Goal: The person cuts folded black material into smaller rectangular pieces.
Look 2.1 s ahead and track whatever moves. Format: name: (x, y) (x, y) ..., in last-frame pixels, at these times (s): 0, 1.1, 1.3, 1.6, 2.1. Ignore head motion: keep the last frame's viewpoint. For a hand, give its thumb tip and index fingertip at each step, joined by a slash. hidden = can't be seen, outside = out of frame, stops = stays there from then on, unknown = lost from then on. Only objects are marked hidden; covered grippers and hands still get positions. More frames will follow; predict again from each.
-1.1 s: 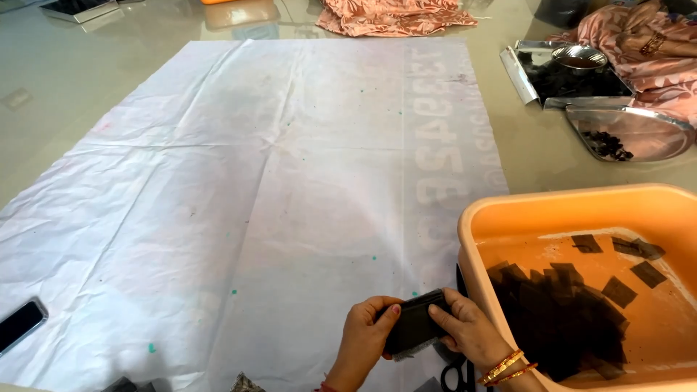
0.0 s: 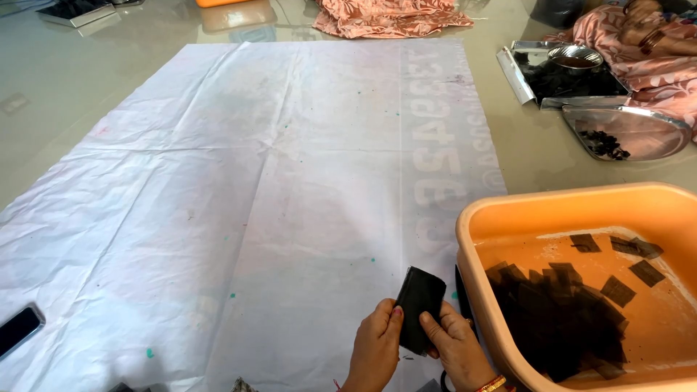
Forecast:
folded black material: (419, 308) (423, 316) (414, 330) (408, 327) (414, 326)
left hand: (400, 307)/(405, 321) (404, 309)/(415, 324) (398, 309)/(412, 316) (382, 294)/(405, 318) (410, 315)/(409, 323)
right hand: (423, 312)/(415, 314) (429, 316)/(426, 317) (431, 330)/(417, 310) (432, 331)/(416, 314) (428, 312)/(422, 312)

